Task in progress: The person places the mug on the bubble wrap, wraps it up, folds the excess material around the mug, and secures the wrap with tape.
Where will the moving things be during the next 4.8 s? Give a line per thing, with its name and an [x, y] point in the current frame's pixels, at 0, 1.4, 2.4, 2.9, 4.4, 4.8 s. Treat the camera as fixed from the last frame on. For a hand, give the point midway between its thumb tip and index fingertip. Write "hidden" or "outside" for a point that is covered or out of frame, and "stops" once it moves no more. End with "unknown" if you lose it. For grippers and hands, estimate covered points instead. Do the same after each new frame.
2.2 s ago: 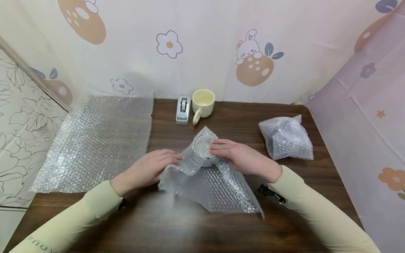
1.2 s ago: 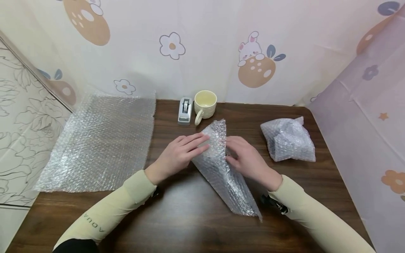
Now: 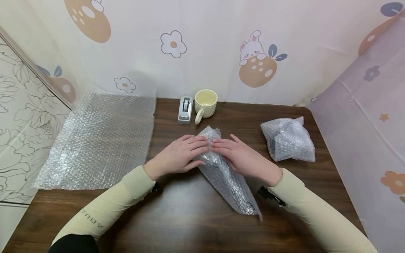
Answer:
mug bundled in bubble wrap: [214, 157] [217, 154] [215, 154] [213, 151] [203, 150] [203, 150]
left hand: [213, 157] [215, 158] [217, 157] [216, 158] [189, 113] [190, 113]
right hand: [223, 153] [243, 160] [235, 173] [228, 152] [218, 152] [218, 152]

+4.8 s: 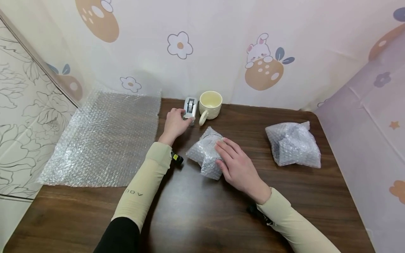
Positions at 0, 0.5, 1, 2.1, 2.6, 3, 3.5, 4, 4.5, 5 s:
strip of clear tape: hidden hidden hidden [189, 118] [188, 121] [188, 122] [186, 124] [189, 124] [216, 125] [220, 129]
left hand: [194, 114] [197, 118] [197, 117] [194, 120] [192, 122] [189, 124] [187, 126] [192, 127] [222, 142] [226, 144]

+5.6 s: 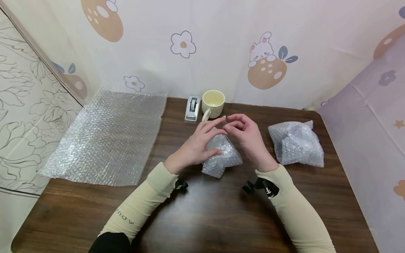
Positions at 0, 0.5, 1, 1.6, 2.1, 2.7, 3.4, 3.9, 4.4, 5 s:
strip of clear tape: [225, 122] [238, 113] [237, 121] [223, 128] [217, 131] [216, 127] [214, 129] [216, 131] hidden hidden
left hand: [230, 144] [229, 138] [229, 144] [228, 142] [223, 144] [223, 147] [222, 145] [225, 143] stops
right hand: [233, 122] [246, 118] [242, 128] [230, 132] [225, 135] [222, 133] [221, 134] [224, 134] [222, 137] [221, 136]

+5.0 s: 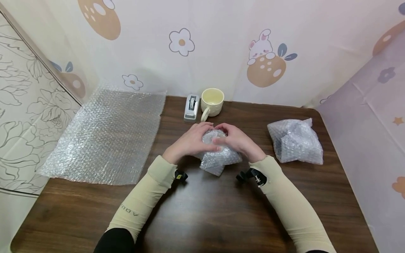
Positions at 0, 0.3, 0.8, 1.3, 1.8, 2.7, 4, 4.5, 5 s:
mug bundled in bubble wrap: [217, 151] [217, 152] [215, 151] [215, 151] [216, 150] [229, 149] [253, 145] [258, 146] [258, 146]
left hand: [224, 139] [224, 139] [220, 134] [221, 131] [218, 127] [228, 138] [246, 129] [183, 114] [158, 133]
right hand: [220, 135] [220, 136] [219, 135] [228, 137] [233, 139] [253, 154] [271, 157] [269, 171] [266, 177]

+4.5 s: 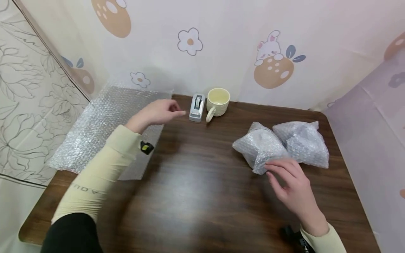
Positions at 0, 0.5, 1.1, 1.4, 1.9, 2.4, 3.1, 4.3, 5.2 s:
bubble wrap sheet: [114, 128] [119, 132] [124, 142] [125, 152] [142, 162] [169, 169] [187, 172] stops
left hand: [189, 112] [163, 131] [163, 148] [163, 150] [175, 172] [196, 188] [215, 192] [220, 113] [222, 113]
right hand: [274, 172] [270, 177] [272, 177] [270, 176] [262, 179] [242, 186] [235, 185] stops

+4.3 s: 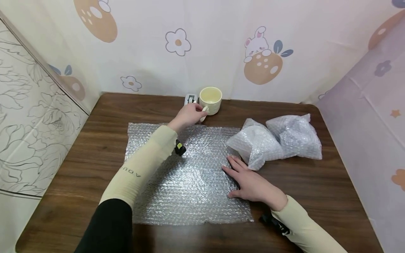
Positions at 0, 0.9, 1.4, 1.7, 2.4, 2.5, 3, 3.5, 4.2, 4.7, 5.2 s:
cream mug with handle: [211, 100] [210, 98] [198, 104] [187, 124] [185, 148] [184, 148] [181, 151] stops
left hand: [212, 112] [214, 111] [197, 122] [183, 144] [175, 172] [174, 173] [169, 174] [144, 129] [145, 123] [174, 132] [193, 149]

